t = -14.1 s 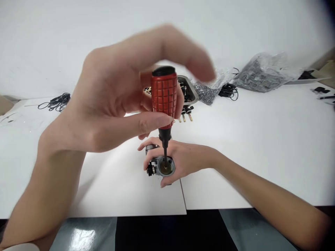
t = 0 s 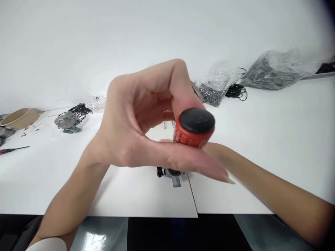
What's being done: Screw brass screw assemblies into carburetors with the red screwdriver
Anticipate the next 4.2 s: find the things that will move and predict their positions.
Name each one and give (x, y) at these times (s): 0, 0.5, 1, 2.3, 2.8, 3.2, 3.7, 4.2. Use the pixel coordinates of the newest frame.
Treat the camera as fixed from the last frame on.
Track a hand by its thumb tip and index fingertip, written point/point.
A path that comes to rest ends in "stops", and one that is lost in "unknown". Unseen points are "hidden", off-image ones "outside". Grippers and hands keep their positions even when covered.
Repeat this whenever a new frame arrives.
red screwdriver: hidden hidden hidden hidden (181, 131) (192, 123) hidden hidden

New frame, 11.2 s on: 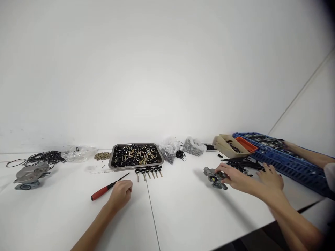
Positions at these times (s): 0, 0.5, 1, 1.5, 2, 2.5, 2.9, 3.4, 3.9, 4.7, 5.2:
carburetor with black lever: (216, 178) hidden hidden hidden hidden (228, 171) (228, 171) (228, 171) hidden hidden hidden
gray metal carburetor: (31, 176) (31, 176) (31, 176) (31, 176) (26, 176) (37, 172) (35, 179) (137, 192) (147, 211) (147, 217) (147, 217)
left hand: (122, 190)/(125, 194) (123, 192)/(124, 195) (121, 194)/(122, 195) (116, 184)/(118, 187) (61, 157)/(51, 155) (52, 168)/(39, 169) (51, 167)/(40, 171) (138, 180)/(142, 179) (149, 200)/(156, 199) (138, 186)/(143, 180) (138, 183)/(139, 180)

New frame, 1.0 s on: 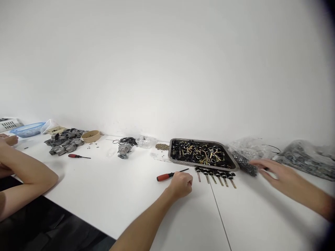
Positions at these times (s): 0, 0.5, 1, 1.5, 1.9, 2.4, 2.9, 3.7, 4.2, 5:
gray metal carburetor: (125, 150) (125, 150) (123, 149) (126, 148) (126, 152) (204, 189) (218, 217) (221, 224) stops
left hand: (184, 185)/(186, 186) (179, 173)/(182, 177) (140, 140)/(135, 138) (134, 147)/(128, 146) (134, 146)/(129, 148) (208, 178)/(213, 178) (225, 205)/(236, 211) (203, 184)/(208, 180) (203, 181)/(203, 179) (209, 178)/(205, 181)
right hand: (243, 169)/(236, 164) (219, 176)/(211, 171) (225, 176)/(218, 170) (227, 176)/(220, 169) (230, 175)/(223, 170) (238, 180)/(240, 184) (236, 179)/(238, 183) (234, 181)/(232, 184) (235, 181)/(233, 184) (212, 183)/(211, 178)

